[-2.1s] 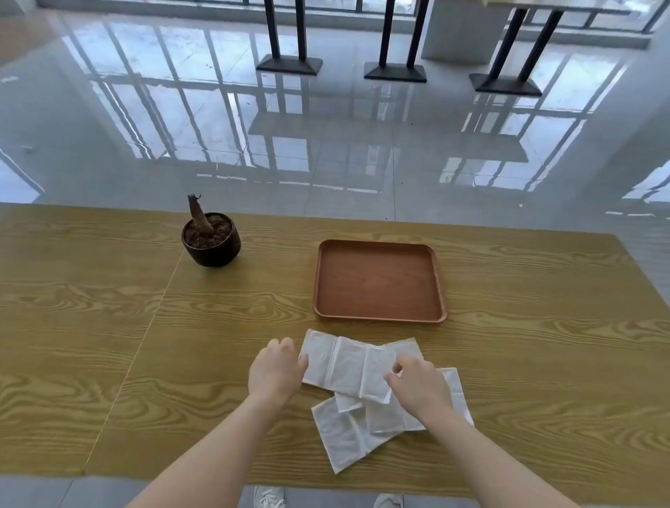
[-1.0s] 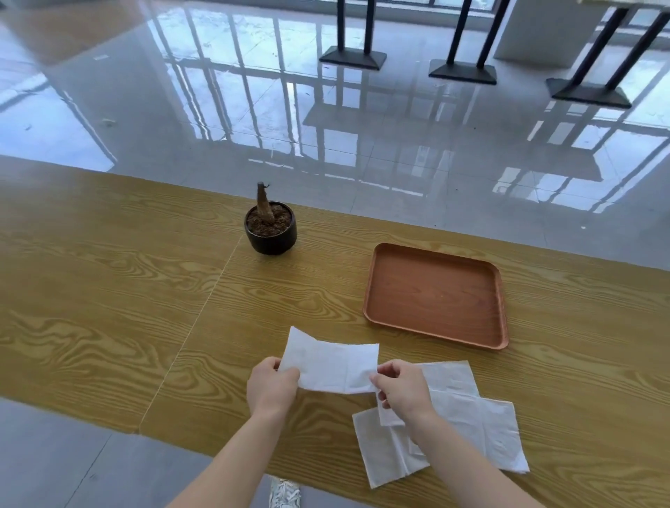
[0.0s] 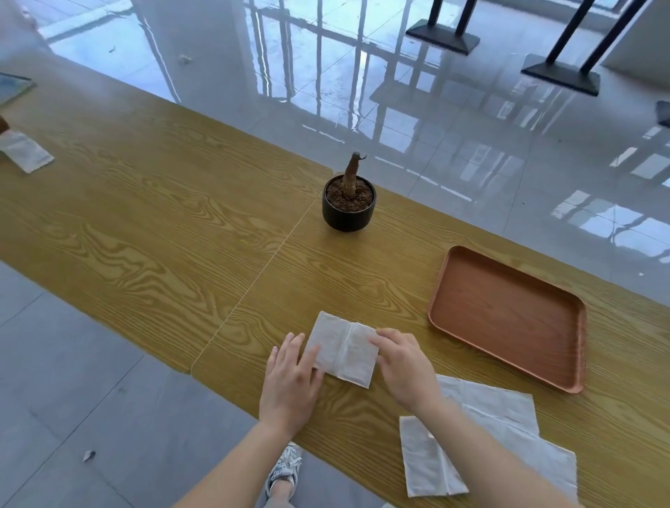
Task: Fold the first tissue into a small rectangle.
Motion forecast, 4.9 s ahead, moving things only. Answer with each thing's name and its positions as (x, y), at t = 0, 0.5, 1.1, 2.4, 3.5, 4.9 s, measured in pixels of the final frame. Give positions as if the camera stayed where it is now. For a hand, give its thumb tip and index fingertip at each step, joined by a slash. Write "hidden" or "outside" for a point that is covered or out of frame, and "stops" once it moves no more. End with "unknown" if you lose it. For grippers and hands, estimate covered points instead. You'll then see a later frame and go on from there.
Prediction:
white paper tissue: (344, 349) (351, 351) (352, 351) (352, 365) (346, 370) (352, 369)
left hand: (319, 368)/(316, 346) (330, 376)/(328, 356) (333, 365)/(325, 343) (328, 354)/(331, 351) (345, 401)/(332, 355) (334, 357)/(327, 357)
right hand: (379, 355)/(369, 339) (370, 383)/(364, 364) (377, 344)/(377, 331) (382, 348)/(374, 345) (349, 394)/(356, 353) (373, 370)/(382, 368)

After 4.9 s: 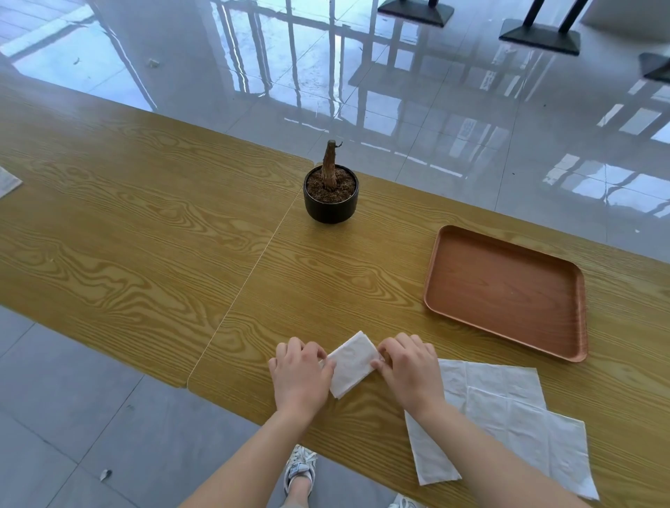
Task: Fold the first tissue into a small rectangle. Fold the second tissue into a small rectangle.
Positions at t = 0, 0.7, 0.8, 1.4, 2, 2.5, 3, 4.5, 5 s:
white paper tissue: (352, 363) (360, 353) (359, 348) (361, 313) stops
white paper tissue: (526, 437) (526, 437) (526, 437) (526, 437) (526, 437) (526, 437) (527, 440) (512, 435) (498, 431)
left hand: (332, 354)/(325, 354) (340, 378)/(337, 375) (345, 378)/(338, 378) (331, 341)/(332, 345) (344, 344)/(348, 336) (450, 410)/(450, 404) (483, 440)/(469, 414) (457, 437)/(459, 418) (445, 433)/(449, 418)
right hand: (373, 362)/(381, 359) (362, 391)/(371, 386) (367, 384)/(376, 380) (362, 338)/(370, 337) (384, 345)/(386, 339) (577, 459)/(574, 452) (576, 472)/(591, 477) (554, 445)/(553, 461) (525, 417)/(523, 403)

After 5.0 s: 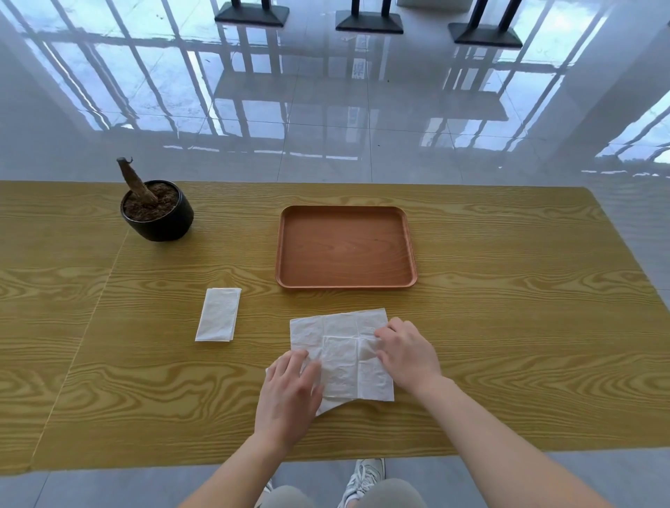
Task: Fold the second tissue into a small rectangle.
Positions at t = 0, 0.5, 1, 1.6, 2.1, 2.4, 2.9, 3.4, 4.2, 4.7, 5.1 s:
white paper tissue: (356, 368) (368, 354) (371, 367) (372, 369) (371, 368) (371, 370) (373, 386) (374, 386) (372, 389) stops
left hand: (318, 390)/(317, 376) (312, 390)/(316, 370) (316, 389)/(320, 377) (349, 393)/(353, 381) (350, 360)/(342, 337) (353, 348)/(346, 319) (343, 385)/(349, 382) (344, 400)/(358, 377) (367, 434)/(354, 380) (350, 408)/(340, 373) (349, 384)/(340, 371)
right hand: (378, 347)/(376, 336) (406, 364)/(408, 366) (384, 388)/(386, 399) (394, 337)/(395, 332) (394, 344)/(395, 345) (392, 351)/(387, 333) (401, 384)/(395, 383) (400, 389)/(390, 367) (378, 431)/(388, 378) (392, 401)/(395, 372) (390, 380)/(392, 369)

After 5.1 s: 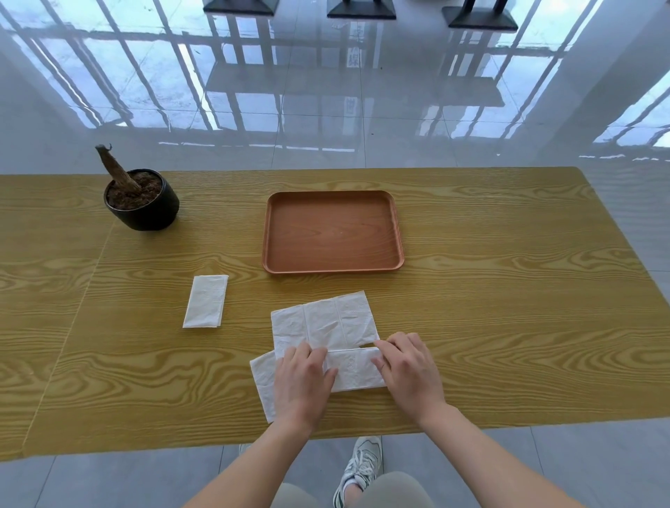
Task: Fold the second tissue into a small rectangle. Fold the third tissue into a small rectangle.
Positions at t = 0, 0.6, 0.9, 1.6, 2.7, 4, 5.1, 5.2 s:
white paper tissue: (354, 370) (356, 369) (357, 367) (329, 334) (204, 290) (205, 299) stops
white paper tissue: (266, 379) (266, 379) (266, 379) (266, 379) (266, 379) (266, 379) (308, 356) (308, 354)
white paper tissue: (325, 325) (325, 325) (325, 325) (325, 325) (325, 325) (325, 325) (406, 315) (419, 315)
left hand: (335, 365)/(327, 353) (337, 365)/(330, 343) (342, 355)/(341, 355) (315, 341)/(314, 342) (189, 301)/(190, 297) (192, 322)/(191, 311) (279, 389)/(283, 381) (278, 390)/(283, 378)
right hand: (377, 360)/(379, 350) (375, 356)/(378, 356) (377, 351)/(371, 341) (336, 359)/(337, 365) (218, 307)/(221, 310) (262, 298)/(261, 297) (425, 351)/(430, 327) (439, 353)/(445, 330)

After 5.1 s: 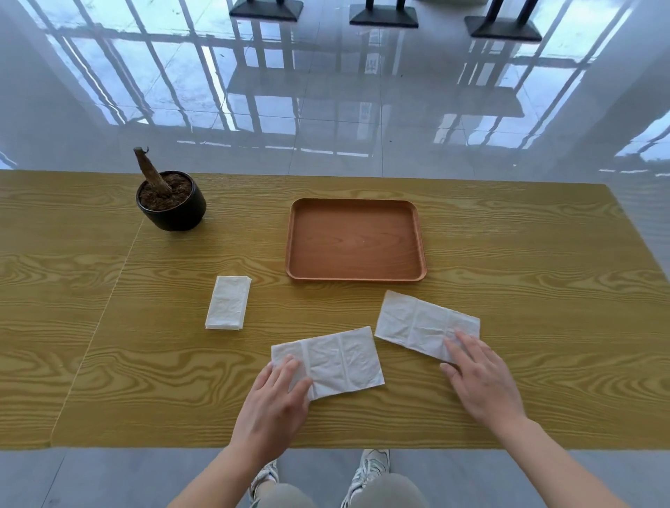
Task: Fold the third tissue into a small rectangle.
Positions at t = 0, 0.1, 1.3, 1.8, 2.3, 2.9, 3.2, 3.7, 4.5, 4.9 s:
white paper tissue: (329, 364) (328, 363) (329, 358) (344, 357) (333, 371) (339, 363) (336, 363) (322, 365) stops
white paper tissue: (427, 328) (441, 329) (459, 332) stops
left hand: (299, 396)/(303, 388) (299, 396)/(303, 385) (294, 369)/(291, 374) (306, 329)/(308, 333) (283, 314)/(276, 327) (298, 376)/(293, 354) (300, 387)/(298, 369) (300, 387)/(298, 368) (308, 411)/(315, 386) (302, 418)/(306, 395)
right hand: (446, 366)/(451, 342) (460, 369)/(467, 346) (367, 377)/(358, 368) (367, 346)/(377, 343) (360, 340)/(361, 344) (372, 350)/(375, 353) (367, 348)/(373, 356) (348, 349)/(342, 342) (354, 391)/(344, 366) (358, 406)/(349, 379)

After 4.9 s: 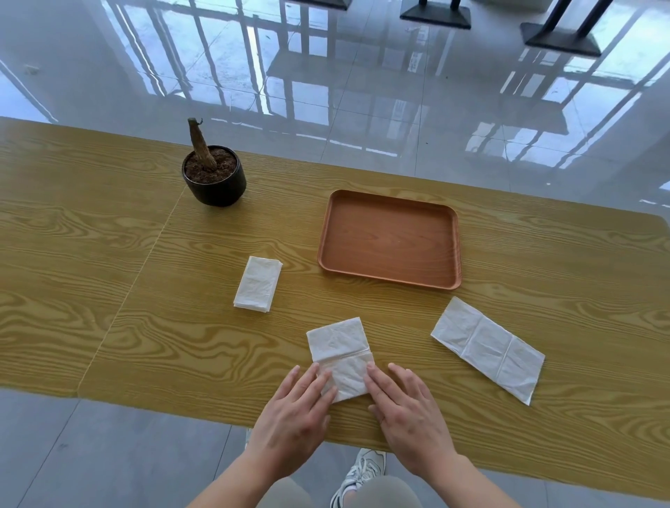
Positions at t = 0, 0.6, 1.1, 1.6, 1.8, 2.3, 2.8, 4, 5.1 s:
white paper tissue: (341, 358) (341, 358) (343, 359) (343, 359) (345, 359) (350, 373) (350, 375) (345, 375) (321, 330)
left hand: (319, 410)/(325, 388) (320, 400)/(322, 390) (319, 375)/(314, 365) (320, 339)/(316, 318) (325, 335)/(320, 307) (317, 381)/(324, 379) (327, 388)/(333, 368) (332, 367)/(333, 343) (312, 344)/(306, 347)
right hand: (376, 407)/(370, 378) (371, 389)/(368, 381) (368, 366)/(366, 352) (360, 325)/(362, 326) (364, 328)/(364, 327) (376, 366)/(369, 368) (374, 380)/(363, 365) (365, 384)/(375, 348) (320, 359)/(322, 366)

